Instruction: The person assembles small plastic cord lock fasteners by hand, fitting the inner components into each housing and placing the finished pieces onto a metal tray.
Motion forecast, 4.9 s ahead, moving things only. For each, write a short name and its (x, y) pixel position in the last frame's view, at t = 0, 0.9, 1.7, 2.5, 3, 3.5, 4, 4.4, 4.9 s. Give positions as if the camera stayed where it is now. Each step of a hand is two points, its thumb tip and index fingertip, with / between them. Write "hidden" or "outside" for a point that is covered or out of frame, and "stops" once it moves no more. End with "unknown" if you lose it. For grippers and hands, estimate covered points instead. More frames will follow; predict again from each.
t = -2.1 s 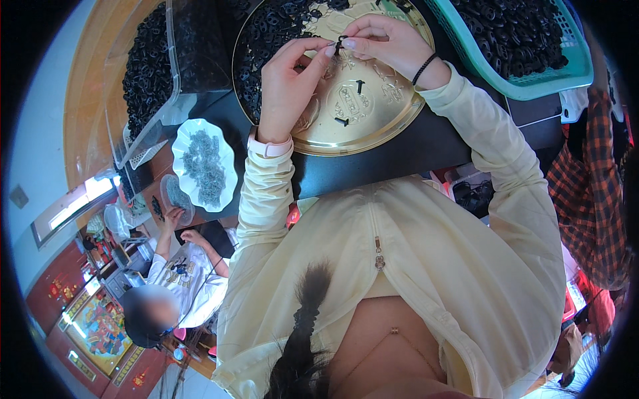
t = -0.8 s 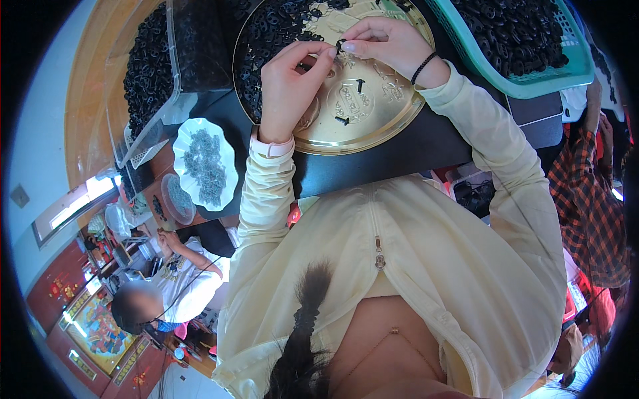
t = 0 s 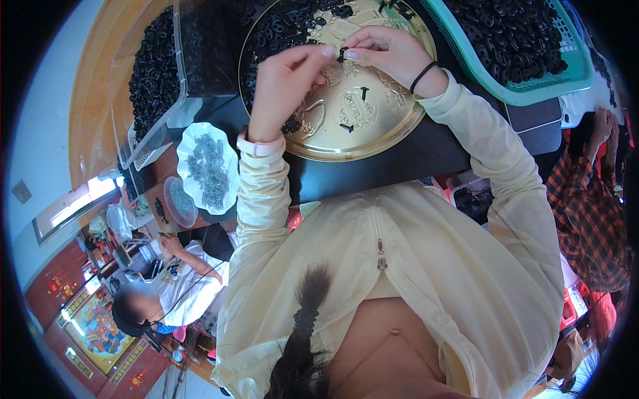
black cord lock plunger: hidden hidden hidden hidden hidden (351, 18) (363, 22) (358, 29) (357, 30)
left hand: (326, 55)/(325, 52) (316, 43)/(325, 40) (330, 49)/(332, 41) (324, 47)/(338, 42) (317, 45)/(316, 33) (339, 26)/(343, 22) (341, 42)/(338, 37) (346, 37)/(340, 29) (346, 40)/(334, 29)
right hand: (351, 55)/(346, 50) (353, 43)/(343, 33) (354, 47)/(343, 36) (343, 47)/(323, 30) outside (364, 22)/(351, 12) (368, 22)/(357, 12) (362, 32)/(354, 21) (362, 32)/(352, 23)

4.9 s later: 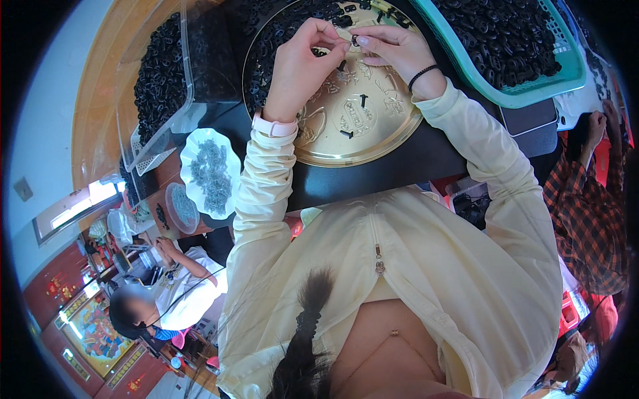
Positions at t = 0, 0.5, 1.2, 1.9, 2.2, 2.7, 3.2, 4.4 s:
black cord lock housing: hidden hidden (332, 25) (336, 41) (343, 43) (341, 41) (342, 45) (344, 46)
left hand: (346, 49)/(335, 38) (343, 52)/(336, 44) (347, 28)/(344, 17) (330, 44)/(330, 34) (337, 46)/(338, 36) (336, 48)/(337, 36) (337, 48)/(340, 37) (333, 49)/(339, 43)
right hand: (361, 41)/(351, 33) (359, 50)/(353, 42) (367, 35)/(361, 23) (360, 43)/(355, 33) (359, 46)/(352, 34) (359, 44)/(354, 37) (360, 46)/(353, 36) (349, 54)/(335, 37)

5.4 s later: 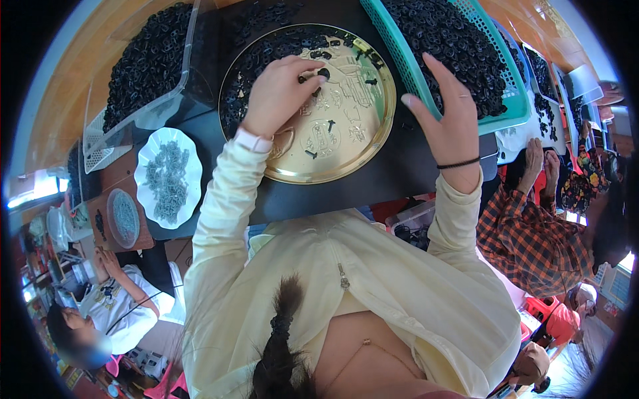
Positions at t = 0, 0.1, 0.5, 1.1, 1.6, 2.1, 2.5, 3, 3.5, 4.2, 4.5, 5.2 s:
black cord lock plunger: hidden hidden hidden hidden hidden hidden (299, 81) (307, 75) (299, 91) (299, 100) (311, 81) (316, 71)
left hand: (317, 79)/(319, 68) (326, 78)/(324, 68) (379, 17)/(368, 9) (289, 76)/(295, 67) (289, 72)/(287, 65) (269, 71)/(268, 68) (288, 87)/(289, 82) (268, 123)/(264, 119) (285, 100)/(283, 90) (290, 105)/(280, 100) (279, 76)/(273, 60) (293, 75)/(300, 64)
right hand: (417, 94)/(426, 59) (416, 100)/(427, 66) (402, 96)/(407, 64) (349, 82)/(335, 70) (326, 91)/(320, 81) (316, 89)/(315, 85) (307, 87)/(300, 82) (313, 80)/(306, 70) (305, 93)/(299, 82) (305, 102)/(300, 93) (313, 86)/(307, 79) (323, 75)/(316, 64)

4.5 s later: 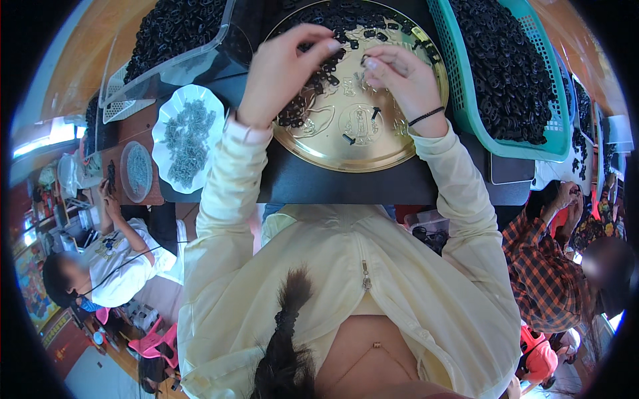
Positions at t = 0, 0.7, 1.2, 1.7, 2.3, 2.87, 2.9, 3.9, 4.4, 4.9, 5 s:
black cord lock housing: hidden (357, 50) (358, 53) (357, 53) (358, 56) (365, 64) (365, 63) hidden hidden hidden hidden
black cord lock plunger: hidden hidden hidden hidden hidden hidden hidden (395, 28) (373, 51) (389, 42) (384, 43)
left hand: (331, 48)/(326, 31) (348, 50)/(357, 40) (351, 57)/(358, 44) (348, 54)/(355, 44) (350, 60)/(356, 45) (356, 67)/(365, 56) (359, 67)/(367, 56) (381, 32)/(379, 29) (360, 52)/(357, 47) (355, 82)/(361, 73) (354, 68)/(357, 58)
right hand: (367, 67)/(361, 57) (380, 57)/(373, 44) (376, 62)/(370, 48) (372, 64)/(367, 53) (373, 64)/(369, 51) (368, 72)/(358, 49) (369, 73)/(359, 49) (419, 44)/(414, 32) (374, 61)/(372, 48) (392, 47)/(387, 34) (390, 48)/(385, 35)

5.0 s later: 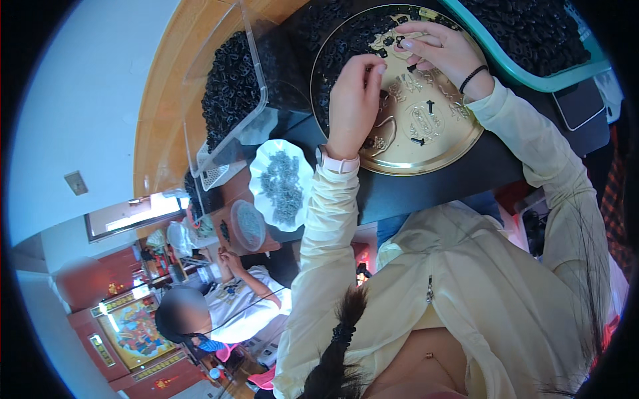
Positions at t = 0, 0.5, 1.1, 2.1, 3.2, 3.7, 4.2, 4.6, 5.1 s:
black cord lock plunger: (399, 40) (395, 62) (395, 64) (397, 69) (404, 44) (398, 55) stops
black cord lock housing: hidden hidden hidden hidden (372, 68) (381, 57) (381, 59) (383, 59) (389, 58)
left hand: (389, 75)/(386, 66) (386, 69)/(384, 59) (389, 74)/(383, 62) (391, 76)/(380, 69) (368, 71)/(362, 62) (380, 64)/(378, 53) (379, 66)/(377, 55) (379, 65)/(379, 53) (387, 68)/(383, 53)
right hand: (406, 41)/(397, 33) (400, 62)/(395, 57) (401, 66)/(395, 59) (403, 72)/(397, 64) (410, 46)/(403, 38) (406, 60)/(397, 49) stops

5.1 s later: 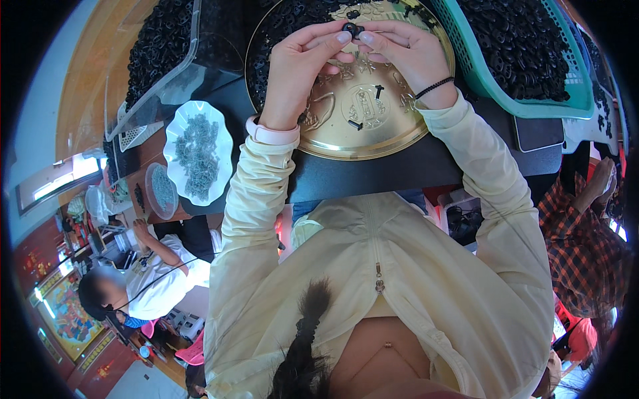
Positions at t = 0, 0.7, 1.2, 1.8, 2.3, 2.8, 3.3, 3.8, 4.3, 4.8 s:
black cord lock housing: (350, 31) (360, 45) hidden hidden hidden hidden hidden hidden hidden hidden
left hand: (345, 40)/(344, 24) (348, 54)/(353, 36) (338, 111)/(352, 84) (338, 36)/(346, 27) unknown
right hand: (367, 38)/(360, 25) (369, 54)/(354, 32) (368, 102)/(357, 64) (360, 56)/(355, 18) unknown

